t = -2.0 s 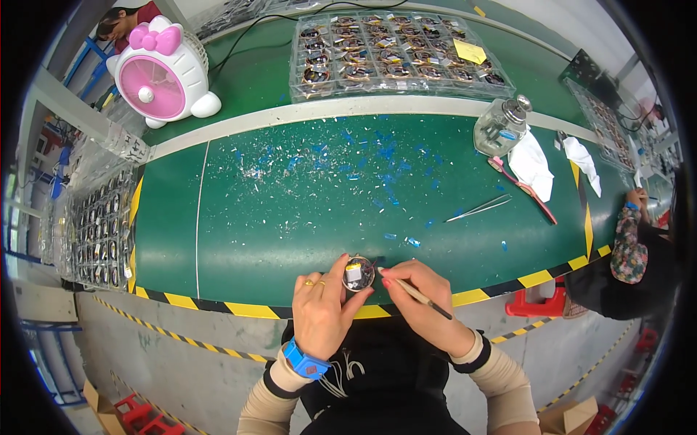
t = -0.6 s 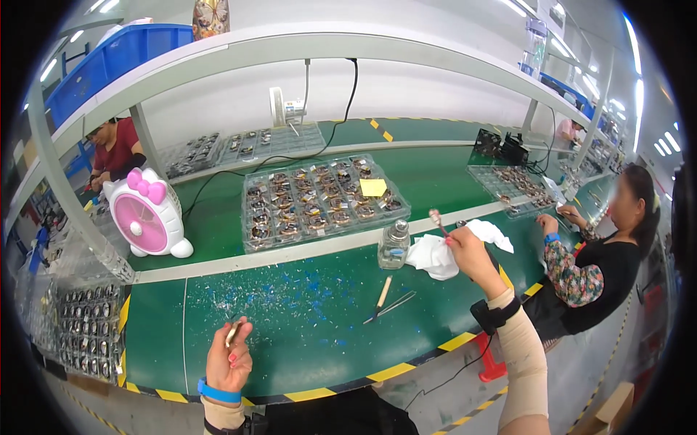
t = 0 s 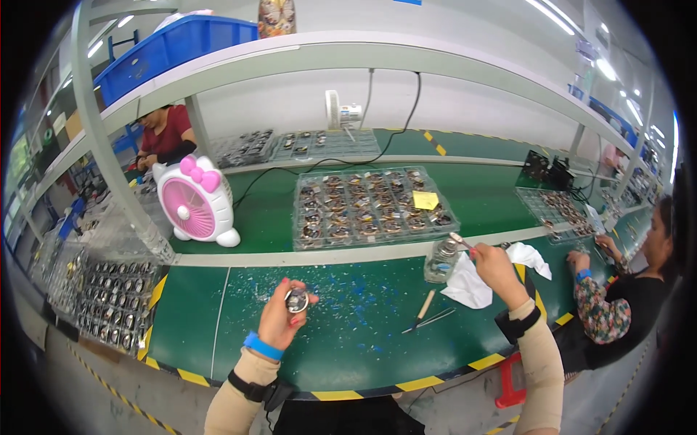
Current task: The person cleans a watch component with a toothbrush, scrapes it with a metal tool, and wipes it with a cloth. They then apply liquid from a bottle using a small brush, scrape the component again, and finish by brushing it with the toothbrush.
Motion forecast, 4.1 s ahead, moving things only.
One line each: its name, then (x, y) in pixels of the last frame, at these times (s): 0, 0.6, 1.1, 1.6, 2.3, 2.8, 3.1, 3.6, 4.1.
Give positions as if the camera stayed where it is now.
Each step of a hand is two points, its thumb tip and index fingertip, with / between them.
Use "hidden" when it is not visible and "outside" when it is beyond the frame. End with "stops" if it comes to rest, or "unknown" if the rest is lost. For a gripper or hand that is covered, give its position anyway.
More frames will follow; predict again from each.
round metal watch case: (296, 300) (338, 327) (329, 335) (323, 335) (328, 315) (325, 316) (326, 315) (331, 328) (339, 340)
pink toothbrush: (484, 258) (380, 332) (371, 350) (381, 324) (373, 322) (379, 318) (376, 313) (363, 324) (364, 310)
small silver battery with yellow tape: hidden hidden hidden hidden (326, 291) (329, 292) (330, 300) (333, 312) (335, 323)
left hand: (285, 279)/(300, 285) (326, 301)/(344, 314) (310, 312)/(328, 320) (315, 320)/(324, 322) (319, 295)/(338, 303) (319, 297)/(336, 306) (319, 298)/(335, 303) (317, 308)/(340, 312) (337, 324)/(352, 331)
right hand: (475, 251)/(475, 253) (361, 334)/(373, 335) (351, 347)/(363, 349) (366, 326)/(375, 328) (355, 324)/(367, 324) (359, 322)/(369, 321) (356, 318)/(368, 316) (344, 338)/(347, 328) (346, 317)/(349, 310)

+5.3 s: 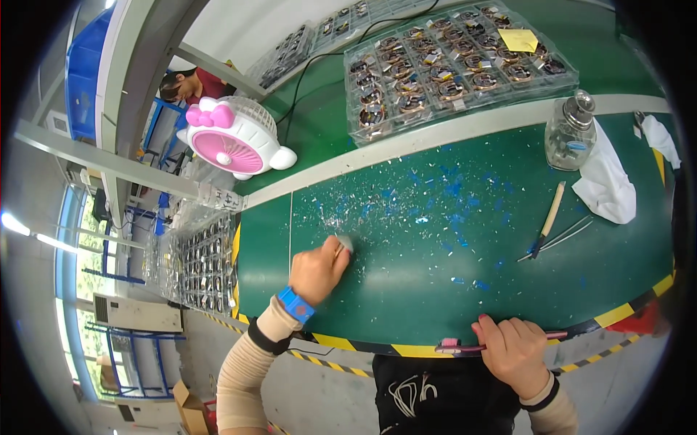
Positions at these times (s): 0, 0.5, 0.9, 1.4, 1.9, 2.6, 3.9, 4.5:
round metal watch case: (342, 247) (399, 290) (418, 273) (420, 262) (416, 262) (394, 256) (434, 311) (439, 312)
pink toothbrush: (501, 344) (483, 311) (503, 261) (492, 258) (485, 261) (474, 314) (491, 278) (482, 287)
small silver battery with yellow tape: hidden (414, 265) (421, 260) (430, 253) (439, 246) hidden (460, 311) hidden
left hand: (342, 249)/(337, 250) (395, 264)/(418, 275) (401, 231)/(445, 262) (399, 227)/(435, 252) (391, 229)/(425, 247) (369, 228)/(411, 239) (422, 276)/(458, 298) (429, 281)/(457, 284)
right hand: (477, 326)/(486, 318) (452, 320)/(462, 309) (464, 278)/(470, 271) (447, 277)/(463, 276) (446, 277)/(464, 277) (448, 303)/(454, 304) (456, 293)/(451, 287) (451, 291)/(453, 280)

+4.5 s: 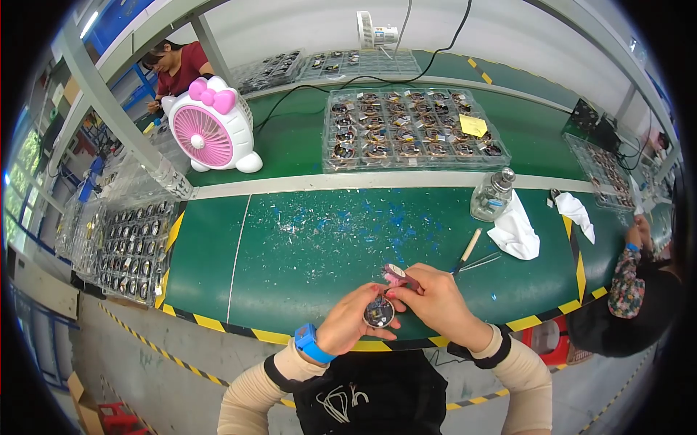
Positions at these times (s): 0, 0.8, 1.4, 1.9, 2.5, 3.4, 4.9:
round metal watch case: (379, 312) (377, 309) (368, 308) (373, 312) (378, 317) (378, 322) (363, 332)
pink toothbrush: (419, 289) (412, 288) (440, 262) (420, 284) (410, 308) (417, 339) (405, 361)
left hand: (374, 285)/(394, 291) (373, 280)/(394, 290) (363, 276)/(377, 292) (373, 284)/(386, 294) (370, 298)/(388, 289) (374, 324)/(376, 292) (361, 326)/(355, 309)
right hand: (394, 291)/(395, 283) (385, 289)/(392, 285) (426, 259)/(424, 253) (397, 278)/(393, 271) (392, 300)/(383, 286) (390, 320)/(392, 312) (379, 330)/(381, 321)

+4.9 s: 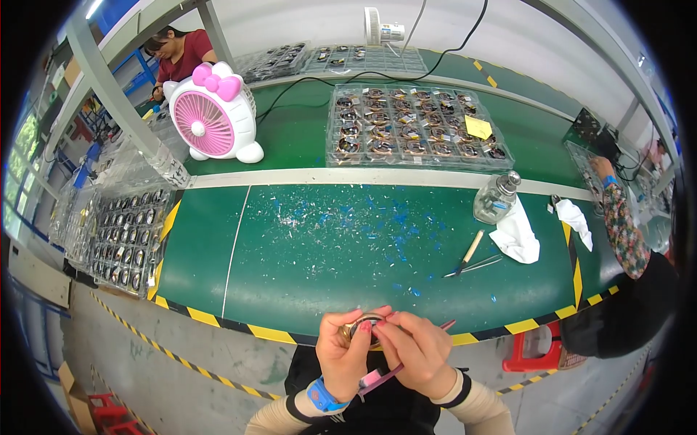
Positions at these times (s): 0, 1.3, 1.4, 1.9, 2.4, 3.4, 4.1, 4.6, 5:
round metal watch case: (365, 331) (358, 343) (357, 343) (320, 290) (349, 279) (355, 311) (369, 327) stops
pink toothbrush: (407, 361) (410, 352) (411, 354) (361, 305) (394, 274) (470, 291) (404, 333) (403, 337) (450, 324)
small silver battery with yellow tape: hidden (344, 321) (341, 322) (306, 270) (359, 297) hidden (376, 297) stops
left hand: (363, 324)/(358, 307) (355, 336)/(347, 323) (356, 337)/(347, 324) (322, 284)/(313, 271) (340, 271)/(347, 258) (363, 320)/(364, 296) (378, 342)/(362, 307) (377, 340)/(362, 310) (383, 336)/(361, 310)
right hand: (382, 330)/(385, 321) (373, 335)/(377, 325) (372, 336)/(376, 326) (336, 284)/(337, 271) (358, 273)/(363, 272) (430, 287)/(428, 287) (389, 341)/(385, 332) (388, 337)/(385, 330) (418, 305)/(412, 333)

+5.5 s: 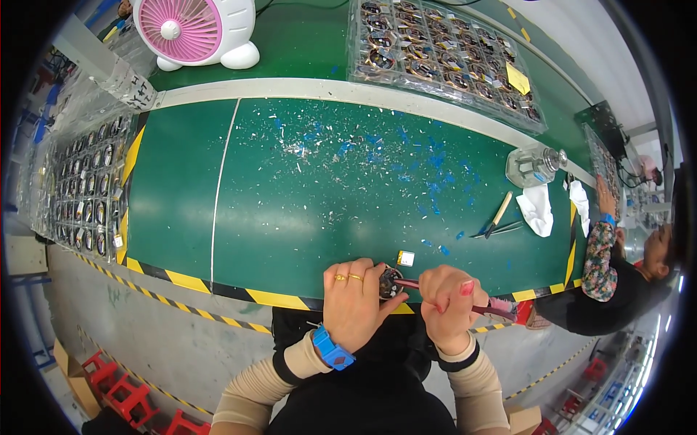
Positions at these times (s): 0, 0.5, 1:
right hand: (464, 279)/(441, 308) (452, 287)/(434, 311) (457, 285)/(445, 306)

